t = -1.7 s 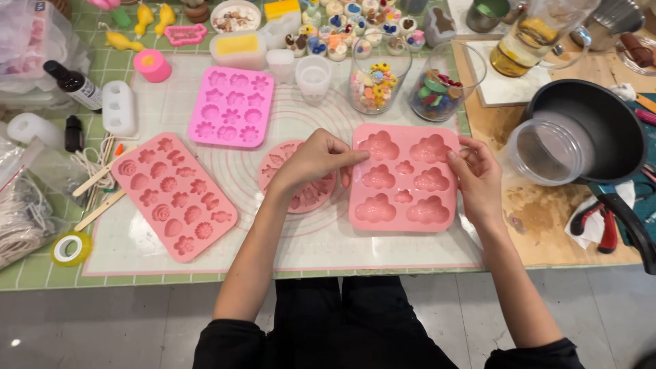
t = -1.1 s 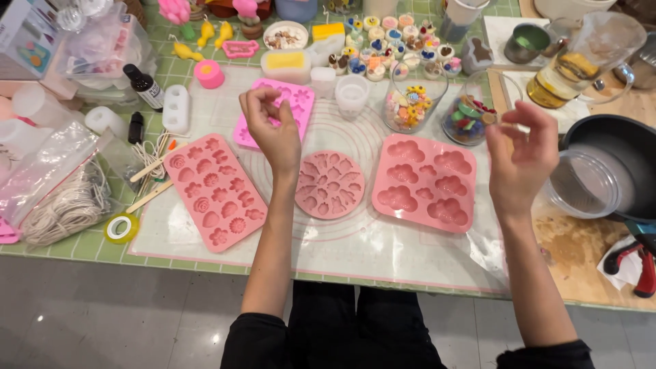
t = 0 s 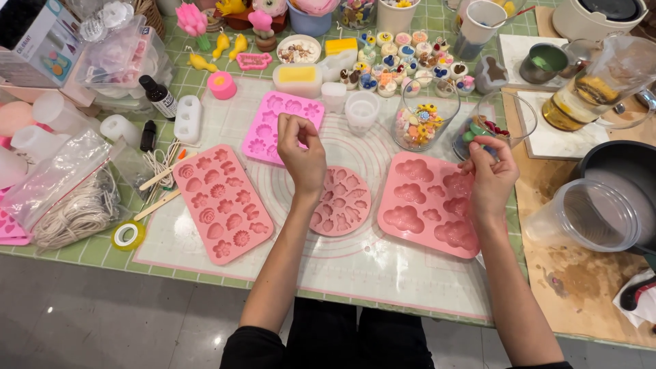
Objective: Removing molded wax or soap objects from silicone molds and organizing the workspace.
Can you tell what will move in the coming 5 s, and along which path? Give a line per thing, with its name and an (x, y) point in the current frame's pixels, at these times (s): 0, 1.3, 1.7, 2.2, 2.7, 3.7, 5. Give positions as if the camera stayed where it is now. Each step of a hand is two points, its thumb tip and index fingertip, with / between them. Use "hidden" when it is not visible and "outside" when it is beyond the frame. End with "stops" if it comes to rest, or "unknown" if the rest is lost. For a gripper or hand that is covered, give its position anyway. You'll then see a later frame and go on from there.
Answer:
white oblong silicone mold: (297, 79) (297, 79) (297, 79) (297, 79) (295, 78) (315, 78) (396, 125)
yellow corn-shaped wax piece: (297, 74) (297, 74) (297, 74) (297, 74) (298, 76) (313, 75) (382, 124)
left hand: (310, 129)/(311, 133) (301, 118)/(295, 116) (332, 129)/(322, 114) (316, 123)/(302, 107) (332, 105)/(332, 75) (317, 100)/(307, 61) (411, 141)/(379, 105)
right hand: (475, 145)/(476, 140) (474, 148)/(473, 143) (462, 152)/(460, 149) (438, 161)/(435, 157) (438, 166)/(435, 161) (441, 168)/(437, 163) (421, 197)/(438, 145)

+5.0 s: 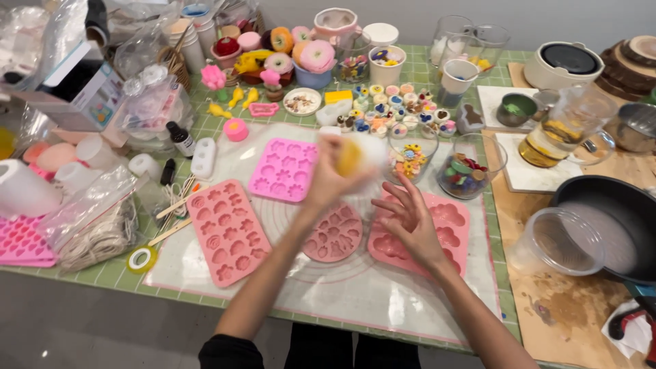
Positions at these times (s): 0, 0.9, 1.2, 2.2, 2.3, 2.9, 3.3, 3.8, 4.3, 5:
white oblong silicone mold: (361, 159) (404, 199) (405, 200) (408, 203) (408, 203) (406, 201) (404, 204) (404, 197) (404, 193) (404, 204)
yellow corn-shaped wax piece: (348, 158) (404, 198) (404, 199) (407, 202) (408, 202) (406, 201) (404, 205) (404, 198) (404, 194) (405, 208)
small yellow wax figurine: (218, 111) (226, 114) (226, 113) (235, 114) (235, 112) (226, 112) stops
left hand: (372, 171)/(346, 143) (229, 130)/(228, 125) (234, 127)/(225, 127) (225, 121)/(230, 115) (225, 120)/(230, 113) (357, 168)/(352, 150) (404, 195)/(401, 171) (396, 194)/(392, 169) (383, 180)/(385, 166) (398, 196)/(395, 172)
right hand: (384, 220)/(397, 176) (401, 213)/(398, 196) (402, 214)/(400, 197) (404, 217)/(398, 203) (403, 217)/(397, 202) (405, 219)/(404, 195) (414, 209)/(409, 192) (413, 198)/(413, 183) (425, 195)/(415, 183) (417, 199)/(414, 184)

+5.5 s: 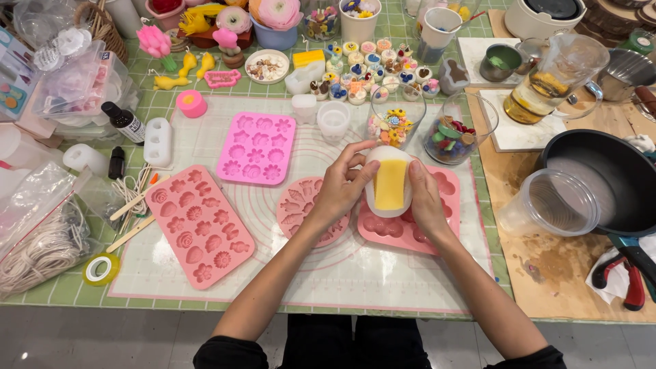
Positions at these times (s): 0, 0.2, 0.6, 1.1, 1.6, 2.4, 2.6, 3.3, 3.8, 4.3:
white oblong silicone mold: (388, 181) (391, 183) (391, 184) (381, 200) (370, 177) (371, 180) (372, 177) (345, 163) (364, 173) (351, 168)
yellow corn-shaped wax piece: (390, 184) (392, 185) (393, 185) (381, 200) (371, 176) (377, 179) (378, 178) (365, 173) (381, 191) (386, 211)
left hand: (377, 165)/(376, 144) (372, 162)/(380, 145) (364, 158)/(381, 148) (372, 170)/(378, 168) (346, 146)/(355, 152) (335, 140)/(359, 151) (341, 143)/(355, 149) (354, 152)/(335, 146) (384, 174)/(359, 158) (363, 159)/(339, 148)
right hand: (415, 162)/(394, 157) (419, 162)/(394, 165) (420, 162)/(395, 169) (394, 178)/(385, 168) (389, 185)/(384, 158) (402, 200)/(391, 152) (403, 194)/(384, 157) (404, 178)/(372, 170) (401, 180)/(378, 176) (400, 180)/(371, 185)

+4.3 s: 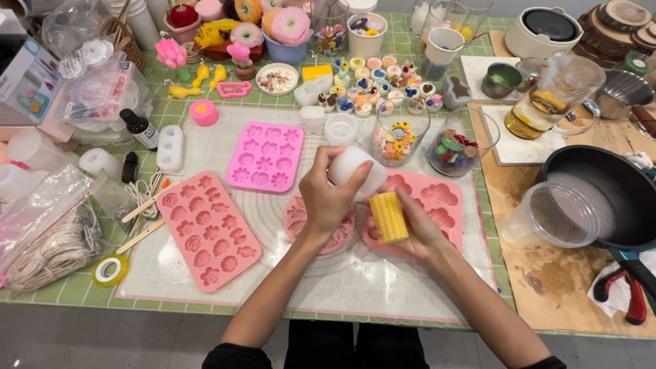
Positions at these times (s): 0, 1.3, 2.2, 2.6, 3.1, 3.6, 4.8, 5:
white oblong silicone mold: (357, 172) (314, 170) (309, 170) stops
yellow corn-shaped wax piece: (388, 217) (401, 201) (426, 195) (427, 195) (418, 196) (401, 201) (389, 183) (383, 176)
left hand: (368, 164)/(345, 154) (301, 144)/(283, 144) (413, 221)/(417, 201) (410, 219)/(411, 203) (414, 218)/(399, 177) (386, 187)/(372, 155) (372, 179)/(392, 174) (369, 177)/(383, 164)
right hand: (403, 187)/(374, 191) (427, 174)/(402, 156) (462, 183)/(447, 155) (462, 183)/(447, 155) (452, 179)/(431, 158) (443, 163)/(385, 163) (433, 174)/(402, 159) (423, 175)/(389, 170)

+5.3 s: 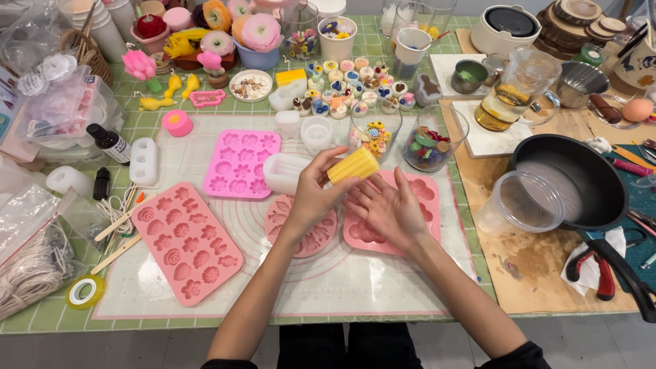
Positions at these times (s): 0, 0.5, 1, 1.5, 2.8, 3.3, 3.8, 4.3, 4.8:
white oblong silicone mold: (285, 173) (285, 173) (285, 173) (285, 173) (304, 167) (307, 173) (222, 117) (227, 98) (230, 100)
yellow corn-shaped wax piece: (353, 167) (364, 185) (322, 146) (245, 80) (260, 111) stops
left hand: (354, 180)/(347, 147) (367, 204)/(368, 170) (332, 159)/(320, 129) (256, 89)/(239, 66) (306, 172)/(306, 140) (291, 194)/(296, 176) (226, 127)/(214, 120) (228, 109)/(223, 100) (237, 112)/(229, 90)
right hand: (397, 167)/(357, 168) (403, 166)/(355, 178) (402, 169)/(364, 169) (413, 166)/(387, 164) (408, 169)/(385, 166) (401, 172)/(381, 172) (401, 173)/(382, 174) (395, 175)/(375, 177) (400, 172)/(382, 173)

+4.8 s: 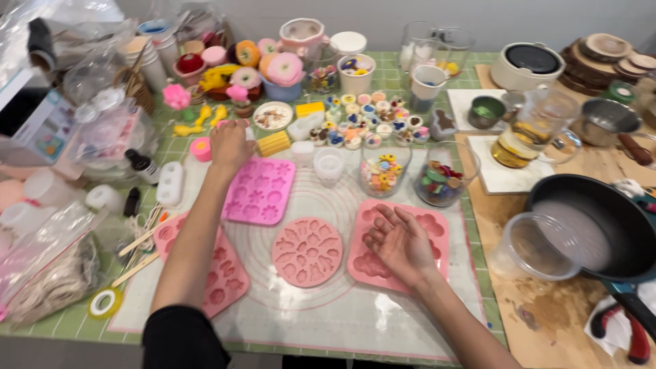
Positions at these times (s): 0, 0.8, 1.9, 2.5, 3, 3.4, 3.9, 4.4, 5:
white oblong silicone mold: (246, 133) (229, 147) stops
small translucent mold with brown wax: (443, 123) (440, 127) (476, 92) (429, 268) (526, 328) (542, 329) (568, 335) (567, 334) (561, 334)
left hand: (252, 144)/(245, 124) (434, 130)/(451, 118) (479, 112)/(471, 77) (431, 279)/(415, 256) (503, 326)/(508, 308) (523, 318)/(523, 311) (514, 300)/(509, 295) (533, 331)/(538, 316) (529, 324)/(530, 319)
right hand: (398, 209)/(380, 209) (406, 210)/(393, 208) (391, 205)/(379, 205) (438, 288)/(447, 247) (514, 338)/(549, 307) (524, 337)/(578, 317) (554, 337)/(602, 323) (555, 337)/(597, 326) (543, 336)/(588, 327)

